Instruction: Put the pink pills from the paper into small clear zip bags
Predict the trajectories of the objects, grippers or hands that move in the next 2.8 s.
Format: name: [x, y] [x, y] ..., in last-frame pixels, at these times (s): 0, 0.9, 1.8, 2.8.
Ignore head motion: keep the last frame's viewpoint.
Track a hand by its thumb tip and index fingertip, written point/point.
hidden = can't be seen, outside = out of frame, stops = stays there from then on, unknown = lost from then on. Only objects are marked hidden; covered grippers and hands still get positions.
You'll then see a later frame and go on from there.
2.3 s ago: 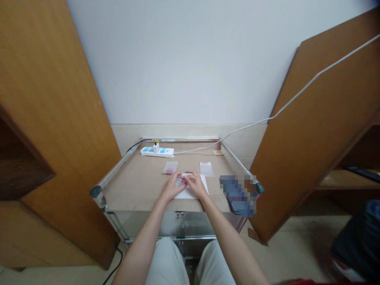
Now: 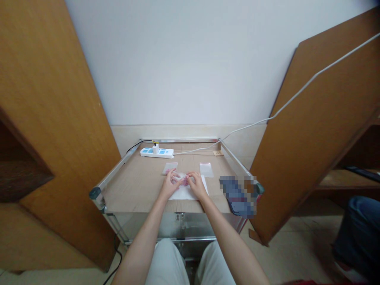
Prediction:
small clear zip bag: [180, 180] [182, 189] stops
left hand: [183, 180]/[176, 169] [180, 178]/[181, 179] stops

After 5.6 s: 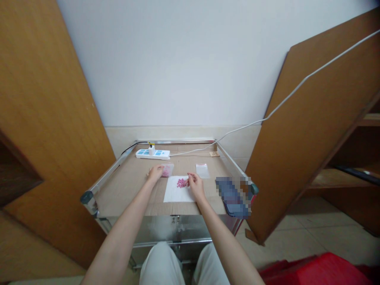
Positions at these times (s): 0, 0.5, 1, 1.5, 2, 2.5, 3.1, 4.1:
small clear zip bag: [202, 170] [202, 170] [202, 170] [199, 169] [199, 170] [199, 169] [198, 168] [184, 165]
left hand: [163, 167]/[164, 167] [155, 172]/[156, 169] [152, 179]/[151, 176] [152, 179]/[152, 176] [153, 179]/[153, 176] [153, 179]/[153, 176] [154, 180]/[153, 177] [166, 177]/[171, 180]
right hand: [189, 175]/[187, 174] [193, 174]/[191, 173] [202, 167]/[202, 166] [198, 176]/[200, 172] [196, 177]/[199, 175] [201, 172]/[201, 173] [202, 166]/[201, 166] [192, 164]/[188, 159]

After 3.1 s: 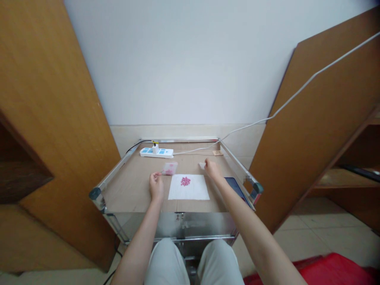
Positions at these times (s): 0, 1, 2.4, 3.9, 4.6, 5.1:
small clear zip bag: [203, 165] [191, 162] [166, 184] [174, 189] [176, 191] [176, 192]
left hand: [159, 177]/[159, 174] [172, 175]/[176, 178] [162, 177]/[163, 179] [177, 178]/[176, 182] [178, 179]/[177, 184] [179, 180]/[177, 185]
right hand: [207, 165]/[206, 164] [197, 162]/[193, 157] [196, 180]/[191, 181] [186, 182]/[183, 185] [183, 186]/[181, 188] [183, 186]/[181, 187]

